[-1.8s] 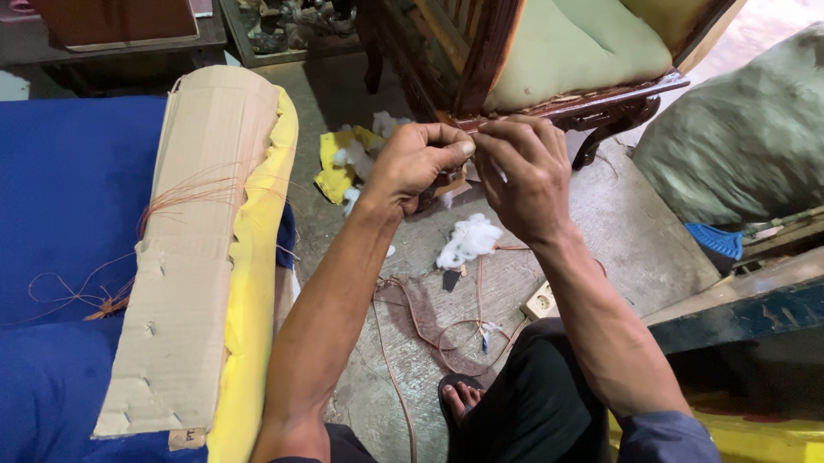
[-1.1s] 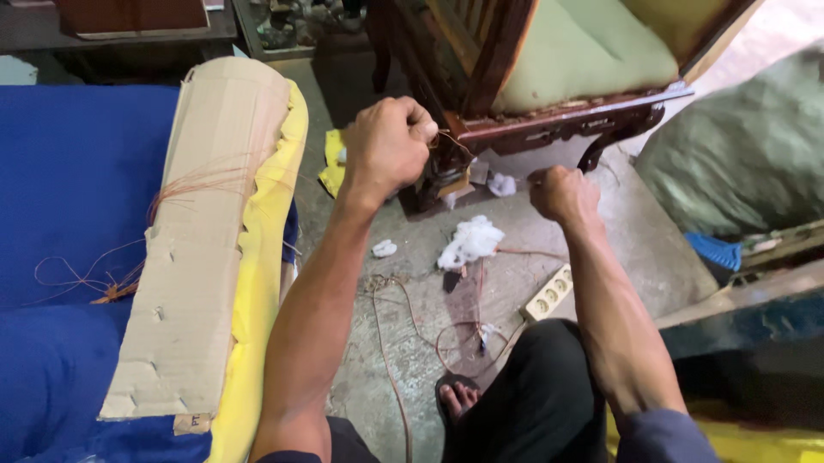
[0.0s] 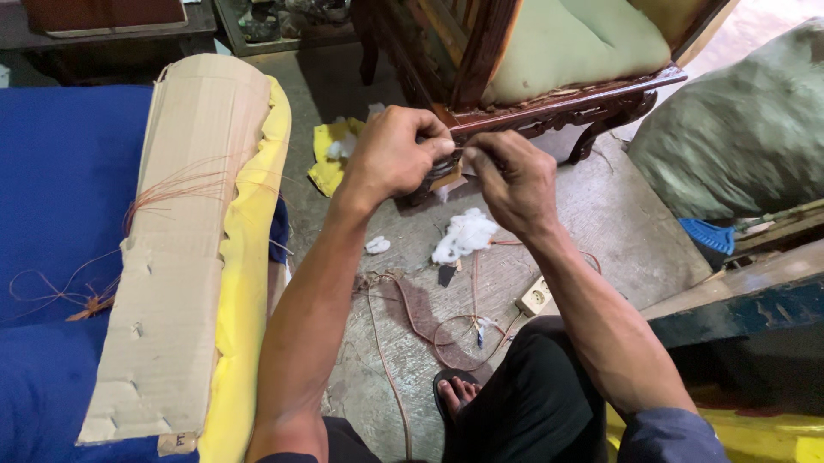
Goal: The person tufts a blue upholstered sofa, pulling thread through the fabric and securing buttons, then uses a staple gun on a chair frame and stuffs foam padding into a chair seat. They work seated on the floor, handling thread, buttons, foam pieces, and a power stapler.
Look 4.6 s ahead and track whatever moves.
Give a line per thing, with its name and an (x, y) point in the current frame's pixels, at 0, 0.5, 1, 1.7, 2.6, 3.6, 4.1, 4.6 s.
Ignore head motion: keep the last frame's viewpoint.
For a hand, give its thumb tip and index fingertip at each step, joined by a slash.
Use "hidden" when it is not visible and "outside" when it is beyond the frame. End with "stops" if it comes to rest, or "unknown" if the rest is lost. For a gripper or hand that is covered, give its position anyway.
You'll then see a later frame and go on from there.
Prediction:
crystal button with orange thread: (458, 149) (425, 128) (480, 184) (541, 246) (476, 102) (466, 116) (468, 122) hidden
long upholstery needle: hidden hidden hidden hidden (472, 165) (456, 159) (457, 162) (480, 142)
left hand: (447, 143)/(442, 136) (411, 119)/(408, 113) (382, 197)/(371, 201) (349, 300)/(336, 319) (476, 135)/(479, 128) (459, 134)/(465, 127) (463, 138)/(468, 129) (454, 160)/(460, 142)
right hand: (472, 149)/(476, 139) (503, 133)/(503, 120) (600, 220)/(597, 224) (551, 256)/(548, 255) (489, 112)/(486, 109) (477, 121)/(476, 121) (480, 123)/(478, 123) (518, 107)/(514, 112)

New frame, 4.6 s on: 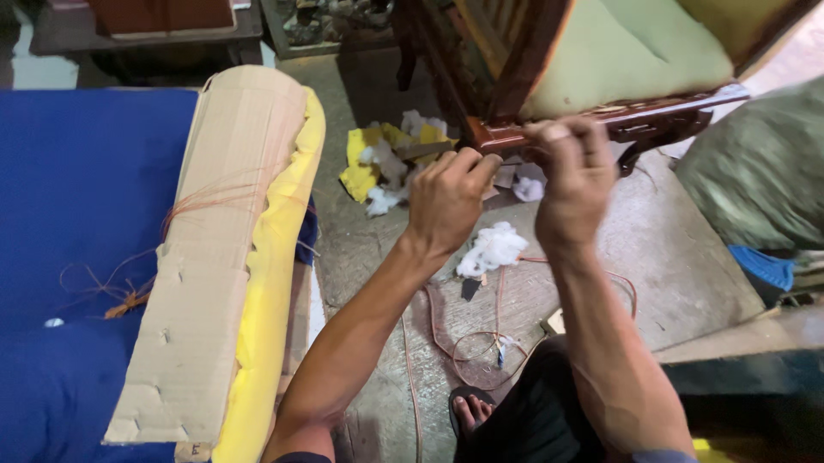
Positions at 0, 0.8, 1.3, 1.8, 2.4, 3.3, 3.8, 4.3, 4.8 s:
long upholstery needle: (515, 159) hidden hidden outside outside outside outside outside hidden
left hand: (486, 176)/(494, 157) (374, 299)/(315, 254) unknown
right hand: (559, 126)/(554, 131) (339, 79)/(339, 88) outside outside outside outside outside outside outside

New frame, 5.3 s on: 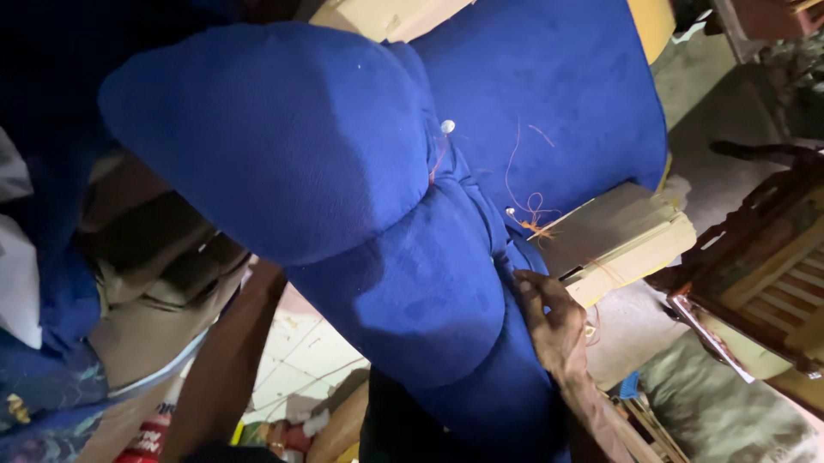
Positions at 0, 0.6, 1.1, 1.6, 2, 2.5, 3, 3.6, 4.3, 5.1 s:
crystal button with orange thread: (447, 126) (439, 132) (402, 189) (530, 226) stops
left hand: (326, 199)/(331, 183) (306, 217)/(318, 208) (177, 371)/(179, 363) (391, 398)/(382, 369) (342, 272)/(350, 268) (356, 273)/(362, 267) (369, 266)/(373, 258) (449, 296)/(447, 284) (502, 278)/(502, 263) (440, 319)/(432, 301)
right hand: (528, 285)/(523, 272) (519, 287)/(510, 278) (512, 280)/(509, 268) (608, 253)/(579, 256) (549, 193)/(564, 176) (548, 338)/(550, 328) (471, 376)/(465, 367) (604, 346)/(598, 336) (546, 424)/(537, 409) (596, 421)/(568, 402)

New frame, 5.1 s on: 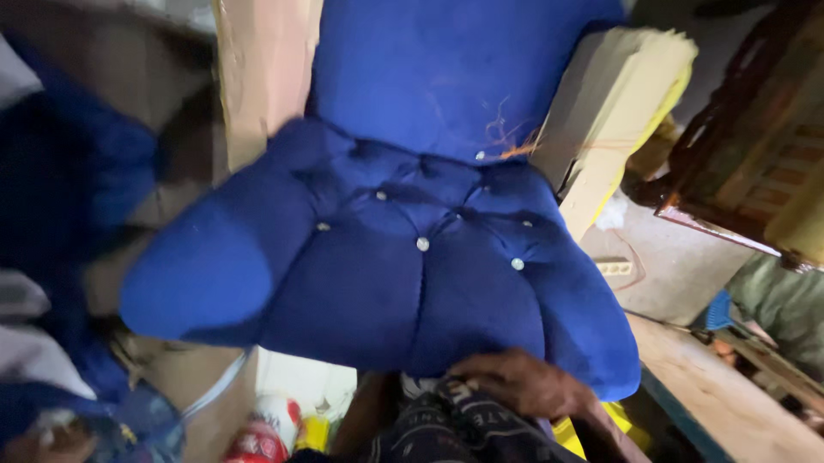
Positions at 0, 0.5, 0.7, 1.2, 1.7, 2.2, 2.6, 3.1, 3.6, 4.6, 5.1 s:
left hand: (399, 306)/(390, 292) (412, 354)/(399, 340) (406, 350)/(393, 336) (368, 391)/(354, 375) (400, 415)/(383, 397) (410, 383)/(389, 367) (412, 408)/(388, 390) (404, 393)/(380, 374) (411, 397)/(386, 377) (419, 423)/(398, 405) (421, 405)/(403, 388)
right hand: (480, 379)/(459, 365) (526, 257)/(515, 255) (531, 252)/(519, 252) (445, 260)/(445, 249) (435, 264)/(452, 259) (445, 262)/(463, 252) (440, 335)/(434, 251) unknown

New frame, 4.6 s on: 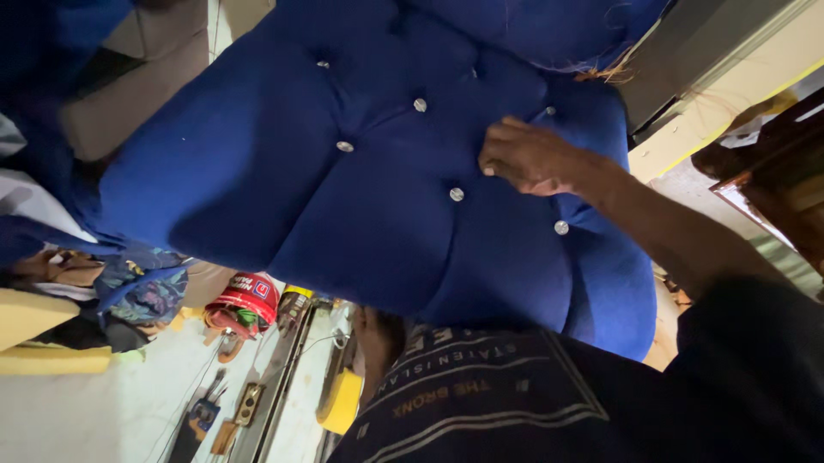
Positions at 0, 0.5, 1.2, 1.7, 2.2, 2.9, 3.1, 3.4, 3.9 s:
left hand: (402, 310)/(386, 291) (406, 296)/(393, 278) (429, 282)/(418, 265) (420, 264)/(412, 248) (404, 250)/(403, 233) (357, 127)/(353, 131) (373, 102)/(347, 109) (399, 117)/(378, 110) (403, 210)/(395, 215)
right hand: (493, 172)/(488, 169) (481, 171)/(475, 159) (475, 191)/(504, 180) (468, 177)/(487, 173) (650, 330)/(655, 319) (300, 282)/(296, 274) (321, 286)/(314, 279) (321, 279)/(321, 269) (319, 289)/(317, 276)

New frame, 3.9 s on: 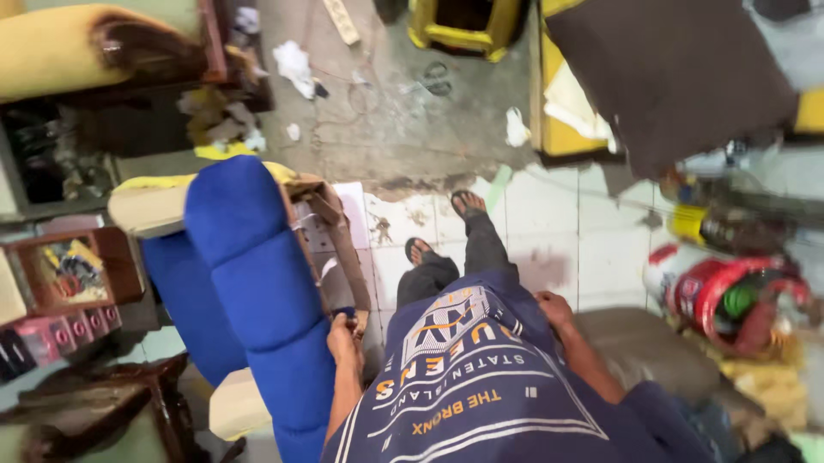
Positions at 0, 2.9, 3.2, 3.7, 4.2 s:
left hand: (340, 301)/(348, 303) (405, 133)/(404, 126) (379, 155)/(385, 154) (341, 167)/(343, 160) (381, 215)/(382, 204)
right hand: (525, 287)/(523, 287) (495, 146)/(499, 150) (581, 28)/(591, 31) unknown

